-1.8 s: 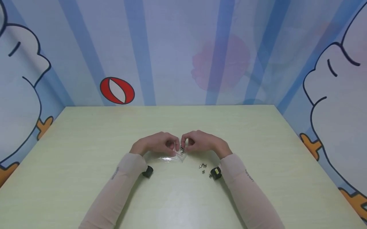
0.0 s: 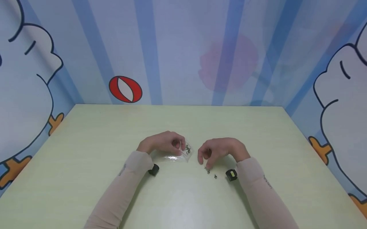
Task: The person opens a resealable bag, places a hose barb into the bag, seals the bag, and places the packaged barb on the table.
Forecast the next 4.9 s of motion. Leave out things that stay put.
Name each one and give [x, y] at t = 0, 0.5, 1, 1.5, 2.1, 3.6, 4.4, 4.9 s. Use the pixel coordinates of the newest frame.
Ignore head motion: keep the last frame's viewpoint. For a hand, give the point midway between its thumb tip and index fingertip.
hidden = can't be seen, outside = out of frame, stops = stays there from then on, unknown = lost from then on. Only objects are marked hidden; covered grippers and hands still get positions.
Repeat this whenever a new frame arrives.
small metal hose barb: [206, 167] [206, 167] [205, 164] [204, 159] [198, 155] hidden hidden hidden
right hand: [203, 162] [204, 163] [204, 162] [203, 158] [199, 152] [191, 148] [201, 151] [205, 156]

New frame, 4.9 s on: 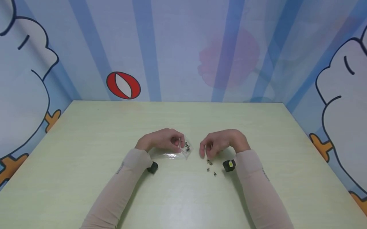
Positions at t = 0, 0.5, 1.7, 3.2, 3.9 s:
small metal hose barb: [208, 161] [208, 161] [197, 153] [188, 144] hidden
right hand: [205, 154] [206, 156] [198, 149] [190, 141] [199, 144]

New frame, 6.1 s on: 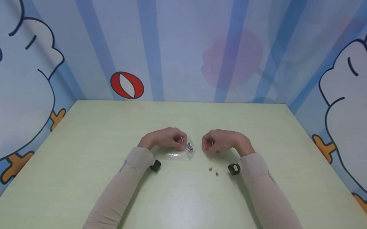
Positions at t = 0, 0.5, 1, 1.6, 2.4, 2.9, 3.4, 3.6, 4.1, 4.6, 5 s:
small metal hose barb: [206, 152] [195, 147] [191, 146] hidden hidden hidden hidden hidden hidden hidden hidden
small metal hose barb: [210, 169] [210, 169] [210, 169] [210, 169] [210, 169] [210, 169] [210, 169] [210, 169] [207, 166] [204, 162] [196, 153]
right hand: [206, 149] [196, 143] [192, 145] [190, 148] [197, 148] [202, 158] [206, 164] [207, 165] [207, 164] [205, 158] [197, 150]

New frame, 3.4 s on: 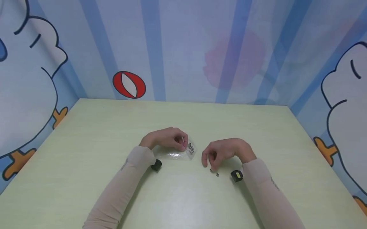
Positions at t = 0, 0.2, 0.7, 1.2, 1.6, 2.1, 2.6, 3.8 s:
small metal hose barb: [211, 170] [211, 170] [208, 167] [205, 163] [197, 153] [193, 148] [191, 147] hidden
right hand: [207, 165] [208, 165] [208, 165] [206, 159] [198, 150] [193, 146] [191, 145] [204, 149]

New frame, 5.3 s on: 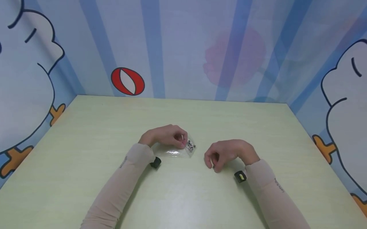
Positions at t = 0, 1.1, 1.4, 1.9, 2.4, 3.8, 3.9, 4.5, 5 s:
small metal hose barb: [213, 167] [202, 152] [195, 145] [190, 143] hidden hidden hidden hidden hidden
left hand: [183, 143] [183, 143] [183, 143] [184, 144] [185, 143] [186, 135] [186, 135] [184, 132] [179, 131]
right hand: [212, 165] [202, 148] [196, 142] [191, 141] [189, 142] [193, 140] [194, 140] [196, 137] [198, 134]

